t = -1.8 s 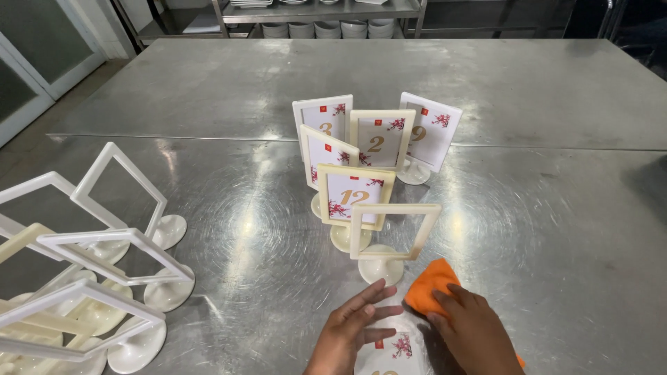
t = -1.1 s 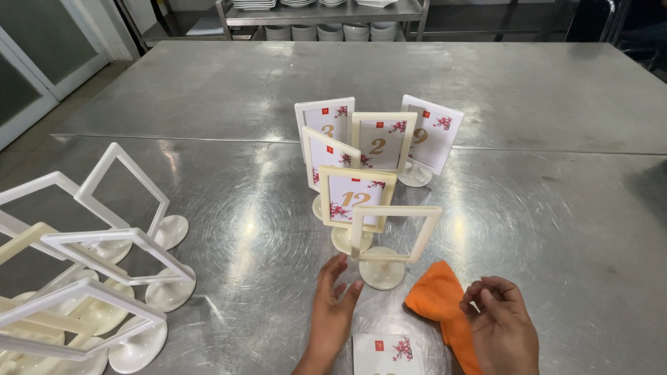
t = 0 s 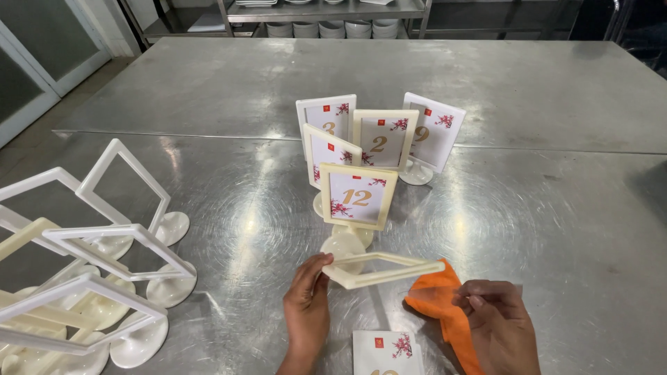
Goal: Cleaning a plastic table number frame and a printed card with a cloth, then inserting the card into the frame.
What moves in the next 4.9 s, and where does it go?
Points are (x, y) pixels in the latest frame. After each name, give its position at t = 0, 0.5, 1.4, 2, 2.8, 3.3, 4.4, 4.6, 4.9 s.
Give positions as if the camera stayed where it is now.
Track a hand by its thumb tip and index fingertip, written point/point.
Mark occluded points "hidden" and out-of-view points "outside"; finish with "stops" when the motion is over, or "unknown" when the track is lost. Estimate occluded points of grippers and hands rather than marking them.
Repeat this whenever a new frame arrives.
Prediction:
cream plastic table number frame: (373, 267) (363, 270) (374, 278) (376, 279) (379, 284) (381, 296) (399, 303) (395, 291) (390, 287)
clear plastic sheet: (474, 310) (485, 330) (486, 332) (488, 332) (478, 328) (431, 299) (406, 303) (397, 288) (392, 282)
left hand: (326, 278)/(330, 260) (313, 280)/(321, 265) (324, 284)/(331, 269) (326, 285)/(333, 271) (327, 286)/(334, 270) (336, 293)/(343, 277) (366, 293)/(365, 287) (364, 287)/(365, 283) (360, 289)/(362, 284)
right hand: (477, 300)/(478, 293) (498, 322)/(497, 321) (509, 339)/(506, 328) (500, 323)/(490, 324) (483, 326)/(477, 315) (486, 308)/(498, 300) (416, 317)/(413, 301) (409, 305)/(405, 301) (404, 306)/(401, 301)

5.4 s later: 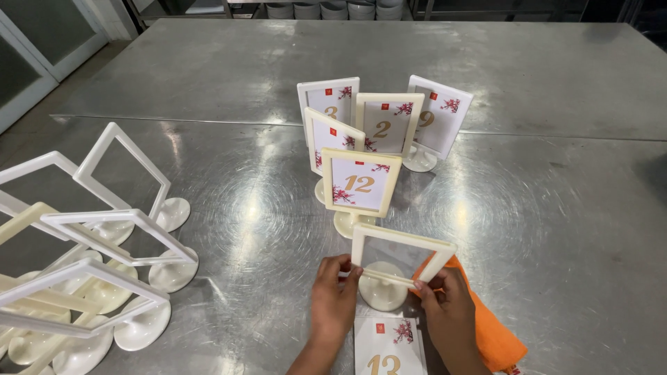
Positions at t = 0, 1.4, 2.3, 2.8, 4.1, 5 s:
cream plastic table number frame: (396, 265) (400, 223) stops
orange cloth: (480, 317) (480, 317) (441, 276) (364, 329) (415, 282) (363, 324)
printed number 13 card: (390, 354) (391, 341) (378, 303) (382, 288) (395, 307) (374, 280)
clear plastic sheet: (398, 257) (402, 218) stops
left hand: (358, 271)/(353, 258) (380, 298)/(378, 294) (338, 270)/(398, 272) (334, 280)/(399, 276) (363, 291)/(401, 288) (336, 279)/(388, 272)
right hand: (420, 284)/(423, 275) (415, 309)/(408, 301) (445, 305)/(444, 275) (381, 358)/(362, 336) (435, 312)/(420, 276) (385, 349)/(367, 324)

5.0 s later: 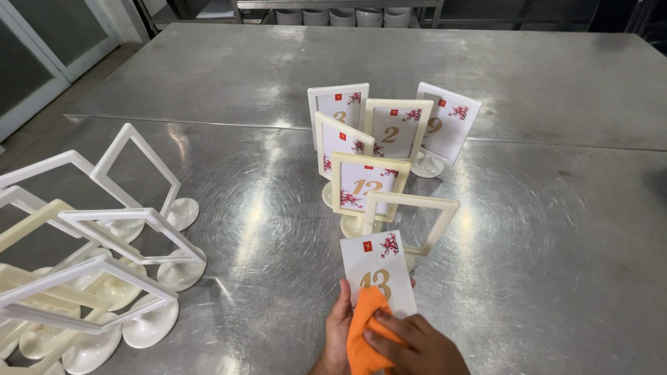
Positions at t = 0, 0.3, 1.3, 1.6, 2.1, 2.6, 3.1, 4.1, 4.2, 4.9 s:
orange cloth: (368, 326) (368, 326) (367, 331) (408, 292) (421, 286) (434, 274) (424, 281) (404, 290) (367, 323) (380, 316)
printed number 13 card: (378, 283) (379, 283) (380, 282) (384, 299) (396, 309) (406, 313) (401, 317) (379, 291) (384, 283) (367, 279)
left hand: (340, 281)/(392, 276) (341, 280)/(391, 277) (331, 283)/(382, 285) (347, 289)/(401, 291) (369, 298)/(407, 299) (378, 306)/(399, 302) (371, 301)/(404, 300) (349, 287)/(389, 284) (346, 284)/(390, 286) (336, 285)/(375, 280)
right hand: (388, 353)/(370, 328) (387, 361)/(371, 336) (387, 363)/(372, 338) (427, 324)/(414, 292) (442, 321)/(427, 284) (447, 312)/(440, 277) (441, 318)/(428, 283) (422, 327)/(405, 296) (389, 358)/(373, 335) (408, 343)/(382, 319)

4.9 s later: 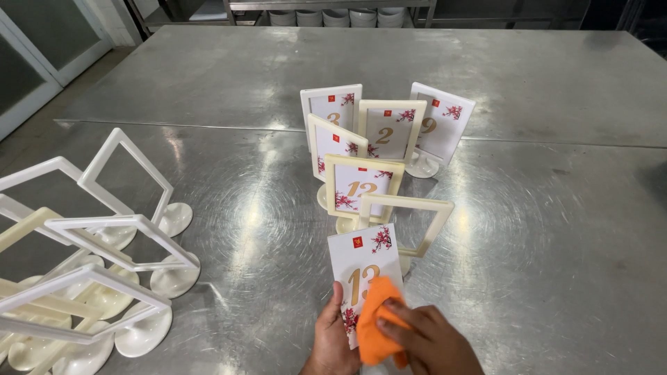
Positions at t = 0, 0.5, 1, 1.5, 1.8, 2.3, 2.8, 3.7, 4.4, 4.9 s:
orange cloth: (378, 318) (392, 306) (399, 299) (413, 284) (371, 323) (398, 299) (424, 279) (396, 300) (361, 331) (382, 316)
printed number 13 card: (365, 280) (362, 280) (365, 282) (384, 297) (394, 286) (401, 298) (400, 313) (372, 287) (373, 280) (403, 283)
left hand: (334, 287)/(372, 281) (330, 283)/(370, 275) (331, 285)/(372, 276) (350, 294)/(393, 290) (343, 291)/(392, 293) (361, 310)/(396, 299) (358, 299)/(402, 290) (345, 292)/(384, 286) (333, 287)/(380, 287) (359, 299)/(395, 295)
right hand: (407, 345)/(381, 321) (419, 338)/(397, 306) (424, 332)/(405, 302) (434, 317)/(419, 287) (388, 348)/(377, 330) (419, 329)/(402, 304) (440, 313)/(429, 282) (418, 333)/(399, 302) (385, 367)/(367, 346) (401, 341)/(383, 320)

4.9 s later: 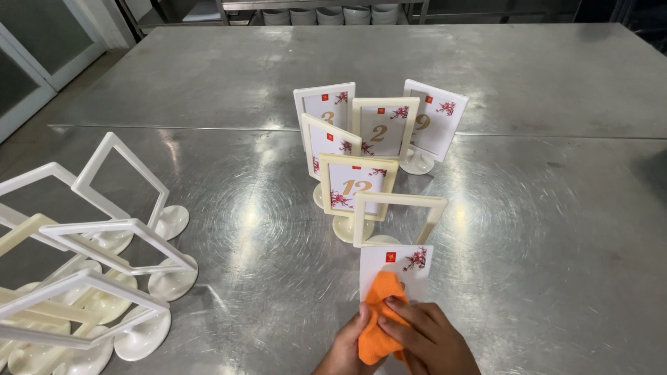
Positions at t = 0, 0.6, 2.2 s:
orange cloth: (380, 315) (448, 277) (445, 276)
printed number 13 card: (401, 281) (388, 291) (371, 302)
left hand: (358, 299)/(394, 293) (378, 293)/(381, 285) (328, 283)/(371, 274)
right hand: (400, 340)/(382, 319) (445, 289)/(453, 272) (457, 300)/(453, 268)

